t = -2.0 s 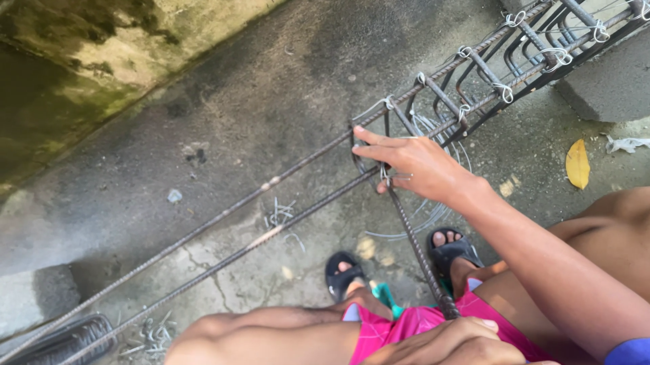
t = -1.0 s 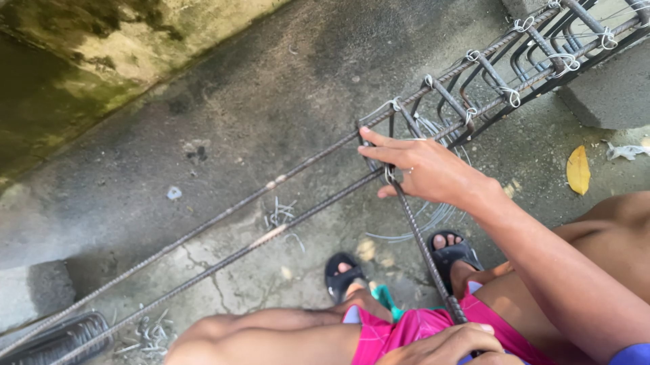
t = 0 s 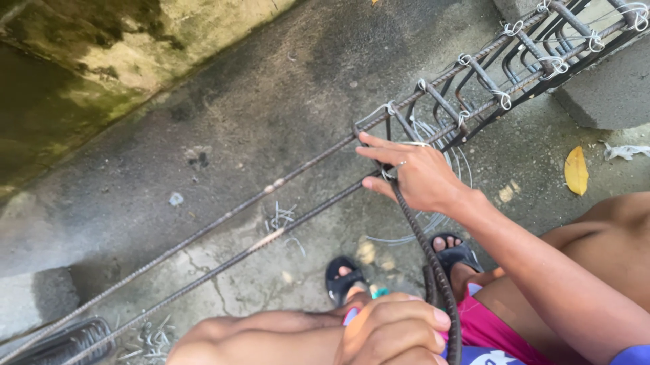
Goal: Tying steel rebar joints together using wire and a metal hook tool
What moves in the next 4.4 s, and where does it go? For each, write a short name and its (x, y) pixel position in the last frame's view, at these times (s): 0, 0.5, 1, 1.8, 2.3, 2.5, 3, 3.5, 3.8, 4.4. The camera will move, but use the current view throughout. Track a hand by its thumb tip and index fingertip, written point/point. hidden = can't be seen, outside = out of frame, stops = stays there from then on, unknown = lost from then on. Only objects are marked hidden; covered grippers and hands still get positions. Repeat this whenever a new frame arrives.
bent rebar hook tool: (437, 269) (431, 266) (446, 251) (341, 156) (285, 243) (305, 259) (300, 259) (272, 248) (264, 229) (259, 210)
twisted silver tie wire: (390, 170) (397, 167) (400, 166) (383, 168) (377, 168) (375, 170) (369, 168) (371, 165) (372, 168) (370, 163)
left hand: (443, 355)/(438, 357) (428, 303)/(380, 309) (507, 286)/(468, 248) (359, 160)/(341, 117) (178, 243)/(224, 225) (191, 274)/(235, 264) (181, 278)/(224, 269) (146, 249)/(192, 235) (137, 203)/(186, 195) (138, 171)/(180, 162)
right hand: (370, 185)/(362, 153) (367, 186)/(363, 155) (371, 195)/(364, 156) (370, 189)/(379, 163) (389, 173)/(370, 147) (385, 172)/(371, 144) (374, 166)/(370, 148) (371, 160)/(370, 167) stops

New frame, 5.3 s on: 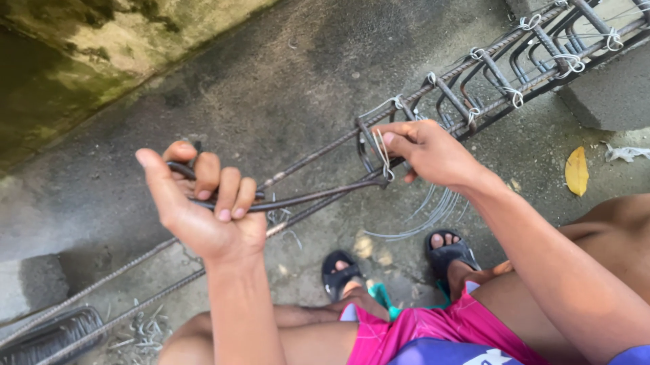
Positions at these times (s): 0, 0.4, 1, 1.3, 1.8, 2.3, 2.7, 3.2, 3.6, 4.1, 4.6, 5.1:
bent rebar hook tool: (264, 207) (274, 206) (272, 208) (284, 226) (404, 264) (362, 268) (314, 269) (306, 270) (326, 279) (374, 286) (398, 281) (426, 276)
twisted silver tie wire: (384, 157) (388, 164) (385, 159) (384, 157) (383, 155) (388, 157) (383, 167) stops
left hand: (136, 161)/(181, 156) (155, 160)/(197, 155) (138, 180)/(187, 167) (158, 236)/(202, 211) (348, 315)/(350, 316) (249, 330)/(295, 297) (186, 310)/(239, 291) (169, 321)/(228, 310) (242, 319)/(256, 330) (340, 341)/(349, 360) (368, 352)/(366, 351) (403, 352)/(405, 357)
right hand: (387, 141)/(370, 134) (386, 145)/(376, 144) (382, 152)/(374, 149) (381, 153)/(382, 159) (376, 156)/(374, 154) (383, 148)/(387, 157) (374, 162)/(359, 154) (371, 165)/(369, 162) (370, 163)/(369, 163) (373, 161)/(370, 158) (368, 158)/(369, 157) (368, 159)/(370, 157)

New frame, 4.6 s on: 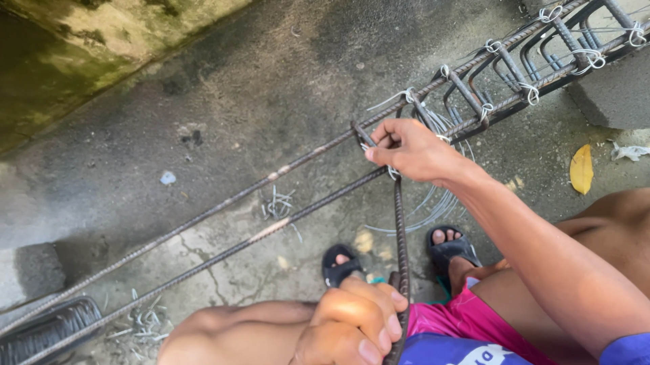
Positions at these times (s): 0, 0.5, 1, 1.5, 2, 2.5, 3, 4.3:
bent rebar hook tool: (404, 284) (434, 279) (476, 265) (462, 250) (455, 254) (458, 274) (407, 288) (340, 270)
left hand: (373, 356)/(371, 356) (409, 358)/(411, 362) (534, 362)/(538, 358) (502, 320)/(508, 317) (495, 313)/(492, 312) outside (433, 309)/(413, 306) (336, 249)/(352, 243)
right hand: (372, 156)/(373, 155) (372, 156)/(374, 155) (372, 152)/(380, 150) (370, 151)/(378, 146) (370, 153)/(378, 148) (374, 129)/(389, 150) (382, 155)/(368, 142) (381, 148)/(385, 164)

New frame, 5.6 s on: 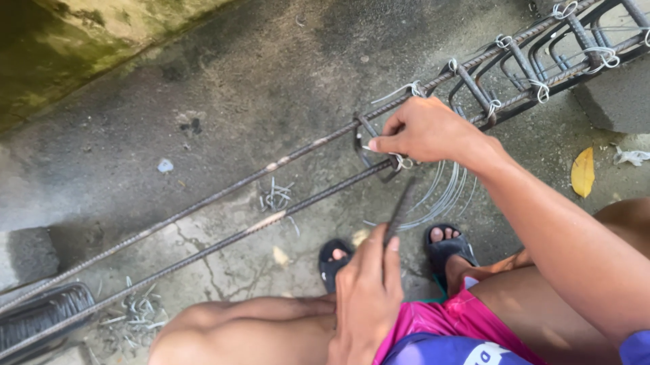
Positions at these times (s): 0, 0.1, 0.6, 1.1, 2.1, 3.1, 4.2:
bent rebar hook tool: (386, 238) (405, 243) (379, 223) (412, 233) (286, 190) (333, 181) (292, 113)
left hand: (392, 247)/(385, 225) (409, 253)/(406, 220) (385, 223)/(390, 194) (407, 233)/(420, 211) (288, 200)/(285, 188) (326, 170)/(325, 165) (304, 109)/(311, 83)
right hand: (380, 146)/(394, 148) (379, 144)/(400, 147) (379, 145)/(395, 145) (376, 139)/(393, 139) (424, 91)/(426, 90) (434, 87)/(425, 76) (437, 92)/(427, 82)

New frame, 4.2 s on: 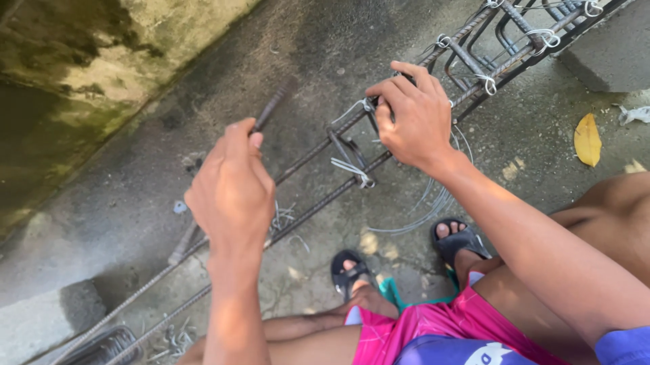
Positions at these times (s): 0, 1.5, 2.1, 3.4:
bent rebar hook tool: (239, 152) (283, 202) (276, 202) (282, 199)
left hand: (247, 147)/(249, 123) (279, 214)/(263, 187) (275, 224)/(267, 188) (382, 254)/(372, 229)
right hand: (384, 103)/(373, 95) (309, 242)/(302, 251) (403, 213)/(408, 219) (423, 198)/(424, 203)

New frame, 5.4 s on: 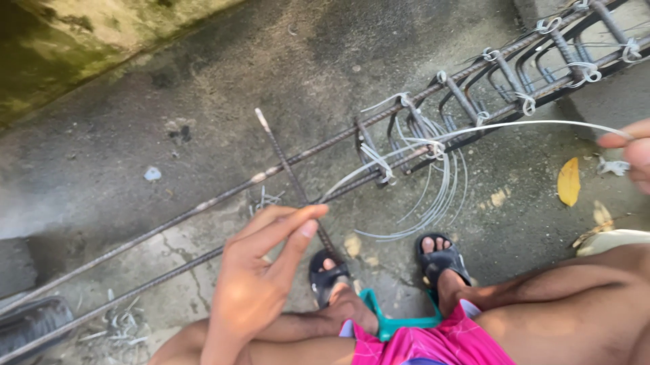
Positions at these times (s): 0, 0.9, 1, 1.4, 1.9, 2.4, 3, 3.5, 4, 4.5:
long curved silver tie wire: (472, 129) (393, 114) (383, 101) (363, 84) (396, 122) (403, 171) (419, 168) (414, 160) (427, 167) (425, 163)
left hand: (310, 233)/(323, 215) (296, 241)/(304, 226) (304, 239)/(311, 226) (341, 236)/(349, 224) (377, 239)/(383, 227) (395, 236)/(397, 229) (422, 262)/(417, 250) (420, 264)/(420, 257) (432, 284)/(432, 285) (428, 286)/(425, 284)
right hand: (631, 147)/(597, 146) (502, 177)/(490, 163) (488, 183)/(473, 167) (412, 208)/(404, 192) (392, 224)/(379, 209) (397, 227)/(385, 222) (393, 238)/(382, 243) (386, 234)/(379, 237) (396, 215)/(403, 247) (405, 200)/(415, 245)

